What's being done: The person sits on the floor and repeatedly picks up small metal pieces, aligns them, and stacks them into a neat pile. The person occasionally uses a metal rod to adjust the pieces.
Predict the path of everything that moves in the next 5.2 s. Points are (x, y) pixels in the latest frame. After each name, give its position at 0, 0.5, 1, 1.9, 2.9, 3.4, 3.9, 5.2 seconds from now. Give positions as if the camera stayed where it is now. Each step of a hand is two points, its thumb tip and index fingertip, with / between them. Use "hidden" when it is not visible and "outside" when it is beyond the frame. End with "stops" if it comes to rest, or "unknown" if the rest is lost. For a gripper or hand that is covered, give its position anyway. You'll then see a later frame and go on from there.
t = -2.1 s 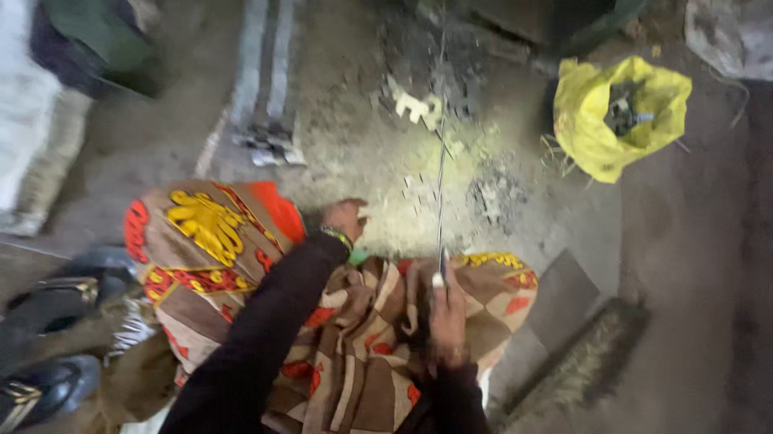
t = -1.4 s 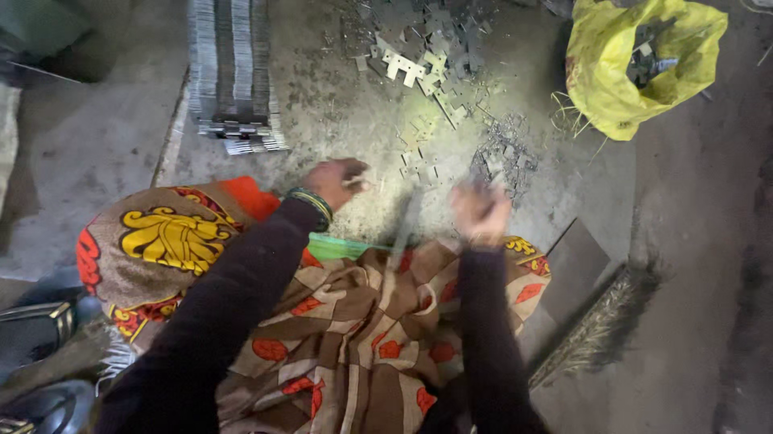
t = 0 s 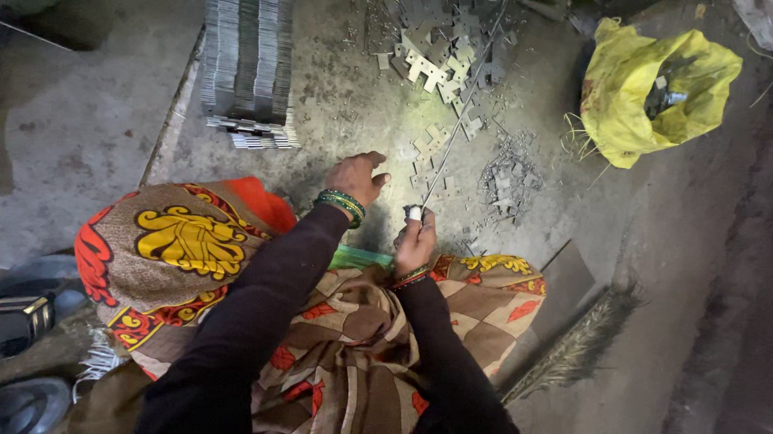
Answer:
thin metal rod: (460, 121) (500, 130) (534, 54) stops
bunch of notched metal plates: hidden hidden hidden (381, 173) (382, 192) (380, 157) (369, 161) (375, 155)
left hand: (388, 178)/(382, 159) (382, 180)/(379, 161) (380, 186)/(374, 167) (387, 175)/(392, 174) (379, 148)/(381, 181) (358, 119)/(397, 143) (372, 140)/(384, 157) (364, 128)/(385, 146)
right hand: (417, 215)/(410, 213) (472, 184)/(460, 182) (461, 180)/(465, 155) (433, 190)/(441, 184) (401, 179)/(406, 164) (431, 184)/(448, 154) (450, 93)/(451, 84) (428, 168)/(438, 151)

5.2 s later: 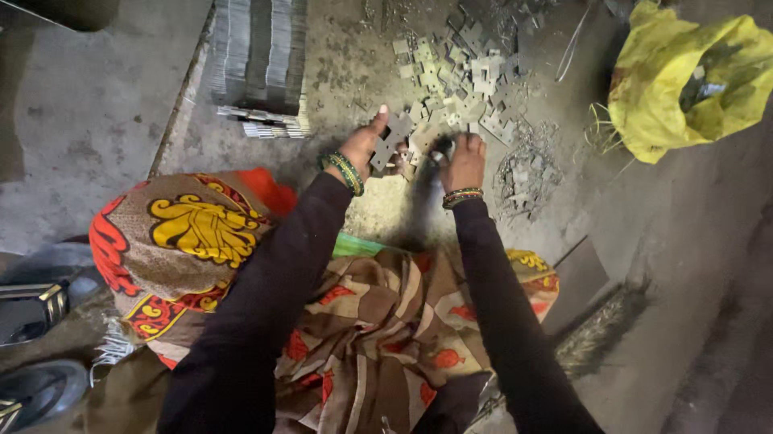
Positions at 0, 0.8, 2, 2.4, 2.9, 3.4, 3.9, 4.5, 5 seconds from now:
bunch of notched metal plates: (390, 140) (390, 148) (397, 154) (401, 142) (378, 134) (389, 143) (382, 137) (352, 136) (391, 189)
left hand: (381, 110)/(401, 131) (392, 110)/(402, 141) (384, 109)/(396, 133) (411, 134)/(397, 141) (386, 110)/(394, 136) (382, 100)/(404, 133) (376, 96)/(397, 124) (373, 124)/(366, 138) (377, 193)/(365, 152)
right hand: (443, 157)/(455, 139) (438, 135)/(454, 128) (433, 173)/(441, 154) (421, 166)/(426, 158) (461, 144)/(465, 135) (450, 173)/(455, 161) (418, 152)/(416, 139) (429, 197)/(436, 178) (403, 203)/(406, 185)

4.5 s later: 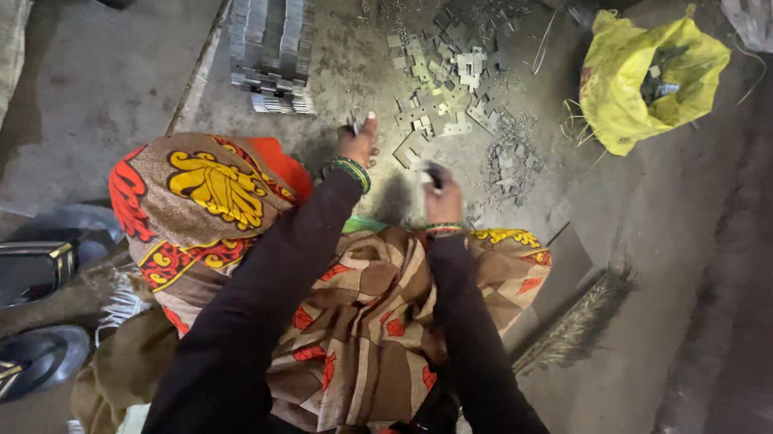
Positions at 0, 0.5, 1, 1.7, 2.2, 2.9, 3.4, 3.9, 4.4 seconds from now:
bunch of notched metal plates: (355, 128) (393, 177) (396, 173) (375, 182) (364, 166) (274, 66) (238, 42) (252, 57) (266, 71)
left hand: (374, 116)/(368, 131) (378, 184)/(367, 145) (370, 174)/(372, 156) (258, 73)/outside (229, 47)/outside outside (224, 49)/(237, 2) (239, 72)/(237, 18) (235, 71)/(241, 26)
right hand: (428, 181)/(434, 163) (404, 188)/(406, 170) (392, 193)/(413, 164) (391, 191)/(390, 173) (382, 174)/(384, 157) (302, 79)/(300, 42) (244, 108)/(250, 30) (260, 109)/(254, 54) (298, 110)/(287, 53)

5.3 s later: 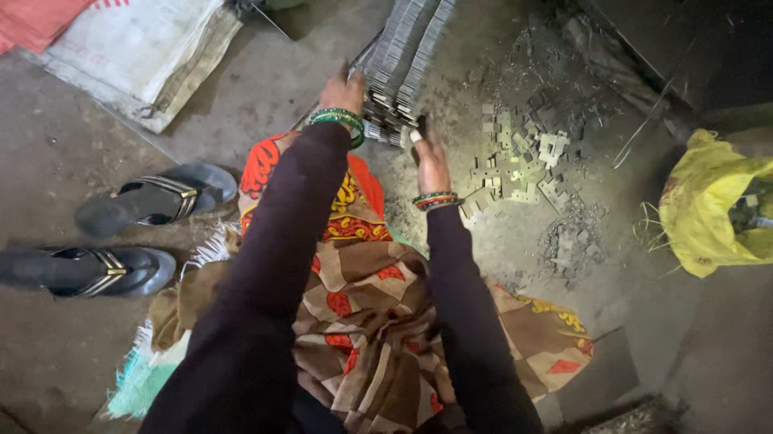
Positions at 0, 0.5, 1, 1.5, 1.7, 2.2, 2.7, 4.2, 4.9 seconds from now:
notched metal plate: hidden hidden hidden (496, 185) (505, 172) (471, 161) (388, 109) (392, 120) hidden
left hand: (358, 84)/(340, 68) (381, 95)/(353, 72) (384, 100)/(332, 61) (380, 95)/(343, 70) (382, 95)/(345, 68) (389, 93)/(345, 62) (379, 74)/(355, 71) (369, 77)/(366, 87) (463, 171)/(463, 151)
right hand: (417, 141)/(421, 121) (410, 114)/(425, 108) (405, 117)/(426, 113) (492, 199)/(503, 180) (498, 183)/(516, 165) (482, 171)/(495, 159) (409, 122)/(410, 102) (419, 127)/(425, 108) (511, 207)/(524, 203)

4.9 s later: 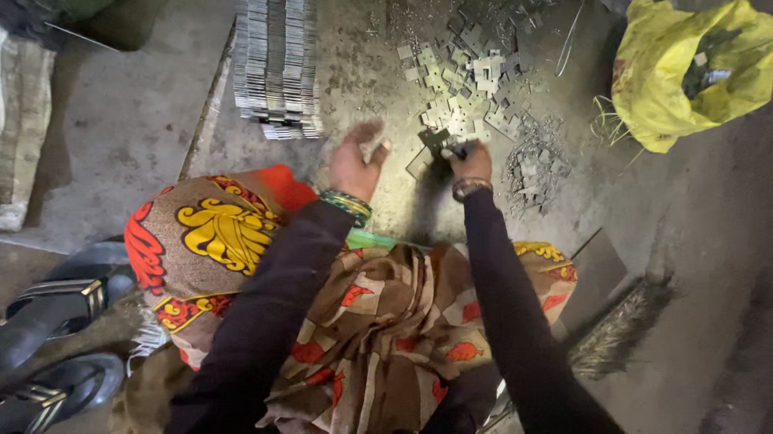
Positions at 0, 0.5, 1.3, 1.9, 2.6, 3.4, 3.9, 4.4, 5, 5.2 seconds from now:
small bunch of notched metal plates: (437, 145) (383, 160) (366, 154) (329, 139) (257, 105) (270, 94) (264, 100) (275, 104) (287, 109) (289, 106)
left hand: (382, 148)/(375, 124) (389, 131)/(400, 144) (339, 94)/(366, 116) (250, 98)/(234, 71) (252, 88)/(233, 68) (263, 83)/(201, 38) (261, 79)/(231, 62) (222, 21)/(254, 28) (234, 36)/(239, 36) (243, 45)/(245, 53)
right hand: (450, 156)/(463, 147) (420, 103)/(435, 89) (371, 169)/(377, 148) (343, 153)/(345, 134) (295, 114)/(283, 95) (276, 140)/(271, 95) (271, 152)/(269, 104) (268, 147)/(258, 106) (343, 128)/(329, 111) (331, 127)/(323, 113)

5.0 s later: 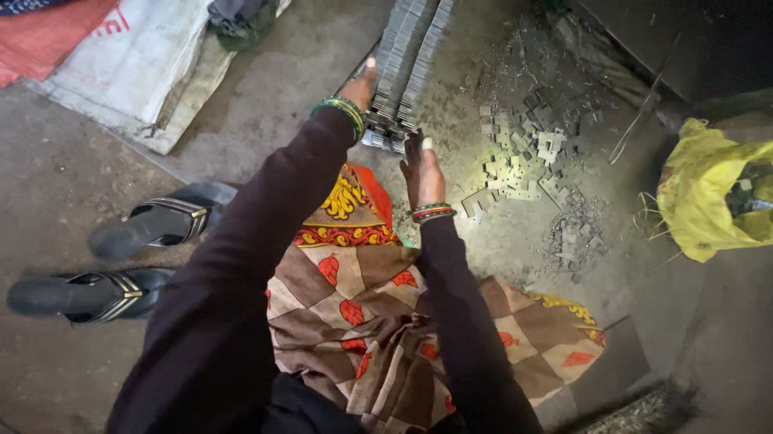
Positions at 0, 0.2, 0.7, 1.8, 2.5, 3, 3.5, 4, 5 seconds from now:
notched metal plate: hidden hidden (422, 122) hidden (443, 171) (496, 152) (556, 186) (581, 229) (527, 228)
long flat metal strip: hidden hidden hidden outside outside outside outside outside (550, 24)
left hand: (376, 62)/(373, 68) (382, 68)/(374, 79) (392, 105)/(365, 81) (110, 267)/(81, 262) outside outside unknown
right hand: (432, 147)/(422, 134) (422, 144)/(417, 136) (417, 121)/(425, 121) (426, 221)/(430, 200) (434, 177)/(432, 160) (487, 167)/(486, 145) (550, 199)/(550, 176) (574, 234)/(575, 214) (522, 234)/(521, 216)

